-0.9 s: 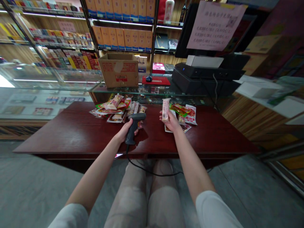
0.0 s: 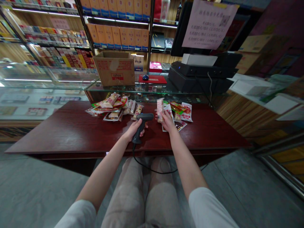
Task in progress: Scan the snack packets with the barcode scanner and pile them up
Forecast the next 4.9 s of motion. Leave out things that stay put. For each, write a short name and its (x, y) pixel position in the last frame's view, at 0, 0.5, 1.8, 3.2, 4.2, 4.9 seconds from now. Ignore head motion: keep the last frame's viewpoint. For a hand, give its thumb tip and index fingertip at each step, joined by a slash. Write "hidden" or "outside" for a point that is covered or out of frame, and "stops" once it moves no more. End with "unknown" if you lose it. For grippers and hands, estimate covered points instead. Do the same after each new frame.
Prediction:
black handheld barcode scanner: (141, 125) (141, 125) (137, 117) (139, 121) (139, 122) (141, 124)
pink nougat bar: (160, 110) (160, 111) (191, 115) stops
pink nougat bar: (138, 111) (138, 111) (138, 111) (160, 113) hidden (165, 109)
left hand: (143, 118)/(146, 123) (142, 118)/(146, 123) (139, 109)/(143, 115) (140, 114)/(145, 119) (140, 115)/(147, 120) (142, 117)/(149, 123)
right hand: (160, 111)/(160, 110) (159, 110)/(160, 110) (155, 114)/(155, 111) (162, 120)/(163, 113) unknown

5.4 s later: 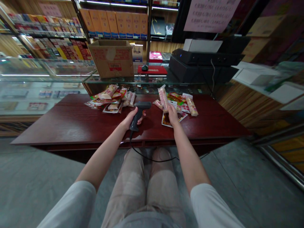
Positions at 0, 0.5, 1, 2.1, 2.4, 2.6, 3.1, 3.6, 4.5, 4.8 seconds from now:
black handheld barcode scanner: (138, 113) (135, 110) (131, 109) (100, 94) (106, 94) (108, 94) (118, 94) (123, 91) (142, 99) (125, 95)
pink nougat bar: (163, 99) (169, 96) (183, 101) (184, 103) stops
pink nougat bar: (109, 92) (109, 92) (109, 92) (110, 90) (119, 95) (121, 95) (124, 96) (144, 88) (165, 84) (173, 83)
pink nougat bar: (133, 99) (133, 99) (133, 99) (134, 98) (134, 97) (136, 98) (136, 96) (136, 93) stops
left hand: (138, 106)/(145, 111) (134, 103)/(141, 109) (131, 102)/(137, 108) (104, 91)/(105, 95) unknown
right hand: (168, 104)/(165, 104) (176, 103)/(176, 99) (183, 107)/(185, 105) (127, 100)/(126, 95) (133, 103)/(132, 100) (137, 101)/(137, 97) (127, 95)/(130, 92) (146, 96)/(148, 91) (166, 94)/(166, 88) (172, 94)/(179, 88)

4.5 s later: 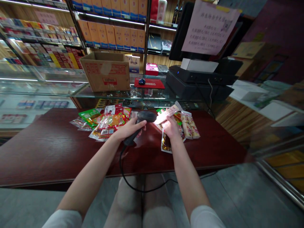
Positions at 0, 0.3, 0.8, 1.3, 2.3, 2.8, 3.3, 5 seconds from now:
black handheld barcode scanner: (139, 124) (119, 121) (117, 118) (112, 113) (139, 127) (133, 128) (142, 131) (145, 129)
pink nougat bar: (168, 113) (175, 110) (173, 116) (178, 124) (178, 124) hidden hidden hidden
small red and orange snack packet: (126, 114) (126, 114) (126, 114) (133, 121) (165, 123) (176, 120) (183, 118) (188, 121)
small red and orange snack packet: (125, 127) (125, 127) (125, 127) (125, 127) (125, 127) (125, 127) (125, 127) (169, 126)
left hand: (149, 121)/(145, 127) (128, 116)/(124, 121) (124, 108)/(124, 114) (116, 104)/(116, 112) (148, 124)/(144, 128) (143, 126)/(141, 128) (149, 124)/(148, 128) (153, 125)/(150, 129)
right hand: (166, 117)/(165, 108) (172, 115)/(179, 109) (170, 120)/(172, 114) (142, 122)/(144, 123) (164, 113)/(158, 115) unknown

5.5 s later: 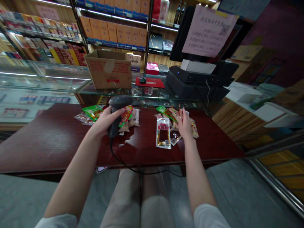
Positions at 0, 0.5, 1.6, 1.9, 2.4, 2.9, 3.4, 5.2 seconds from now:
black handheld barcode scanner: (116, 114) (112, 112) (136, 123) (134, 121) (106, 113) (110, 116) (127, 121) (108, 116)
large red and clear snack packet: (111, 118) (111, 118) (165, 111) (166, 110) (173, 113) stops
small orange snack packet with red edges: (127, 114) (127, 114) (127, 114) (127, 114) (127, 114) (128, 112) (161, 109) (170, 118)
left hand: (127, 110)/(123, 111) (119, 107)/(117, 109) (143, 118)/(143, 126) (140, 118)/(139, 122) (113, 108)/(110, 110) (116, 111)/(116, 115) (134, 119)/(132, 121) (114, 108)/(113, 113)
right hand: (179, 118)/(177, 112) (160, 120)/(158, 116) (164, 117)/(169, 114) (167, 115)/(171, 113) (169, 114)/(173, 109) (131, 113)/(134, 114) (161, 111)/(165, 109) (137, 117)/(142, 116)

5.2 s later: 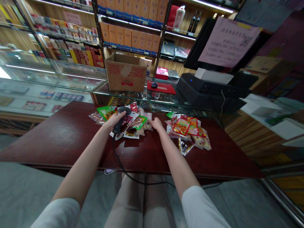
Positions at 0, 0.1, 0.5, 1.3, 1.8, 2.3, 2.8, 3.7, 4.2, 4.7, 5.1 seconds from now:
black handheld barcode scanner: (121, 118) (121, 118) (120, 117) (156, 132) (113, 123) (124, 117) (124, 116) (151, 126) (150, 128) (149, 126) (119, 119)
pink nougat bar: (149, 120) (149, 121) (160, 119) (175, 122) (187, 122) stops
pink nougat bar: (142, 114) (142, 114) (142, 114) (142, 114) (142, 114) (142, 114) (148, 115) (161, 117) (169, 118) (171, 117) (186, 117)
left hand: (128, 111)/(126, 115) (128, 111)/(126, 115) (127, 111)/(125, 116) (165, 129)/(160, 133) (120, 116)/(119, 122) (128, 109)/(130, 115) (127, 110)/(129, 116) (157, 120)/(156, 127) (156, 124)/(155, 129) (155, 122)/(154, 128) (126, 112)/(125, 117)
right hand: (147, 121)/(152, 120) (146, 121)/(150, 121) (157, 119)/(160, 116) (177, 119)/(179, 115) (189, 117)/(191, 116) (153, 116)/(154, 114) (147, 118)/(149, 120) unknown

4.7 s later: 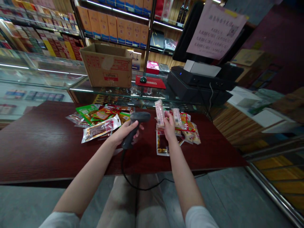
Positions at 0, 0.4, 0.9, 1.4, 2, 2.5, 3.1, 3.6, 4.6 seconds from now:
black handheld barcode scanner: (134, 126) (101, 120) (120, 114) (110, 114) (119, 124) (119, 122) (113, 118) (109, 117) (114, 116)
pink nougat bar: (160, 113) (176, 113) (159, 119) hidden hidden hidden hidden hidden hidden
long white packet of dark snack: (101, 129) (101, 129) (116, 118) (136, 112) (152, 107) (150, 108) (153, 119) (151, 121) (151, 121)
green snack packet: (124, 117) (124, 117) (124, 117) (124, 117) (124, 117) (124, 117) (124, 117) (124, 117) (151, 110)
pink nougat bar: hidden hidden hidden (149, 123) (149, 123) (149, 123) (149, 123) (149, 116) hidden
left hand: (139, 121)/(140, 127) (108, 111)/(108, 117) (122, 104)/(125, 111) (111, 105)/(117, 110) (123, 117)/(128, 126) (123, 115)/(126, 123) (115, 110)/(118, 115) (112, 108)/(116, 114) (116, 108)/(120, 115)
right hand: (166, 117)/(166, 109) (178, 117)/(177, 110) (135, 117)/(136, 115) (158, 110)/(160, 109) (170, 108)/(171, 108) (169, 109)/(169, 108) (159, 108)/(157, 105) (150, 125)/(148, 121) (162, 111)/(164, 111)

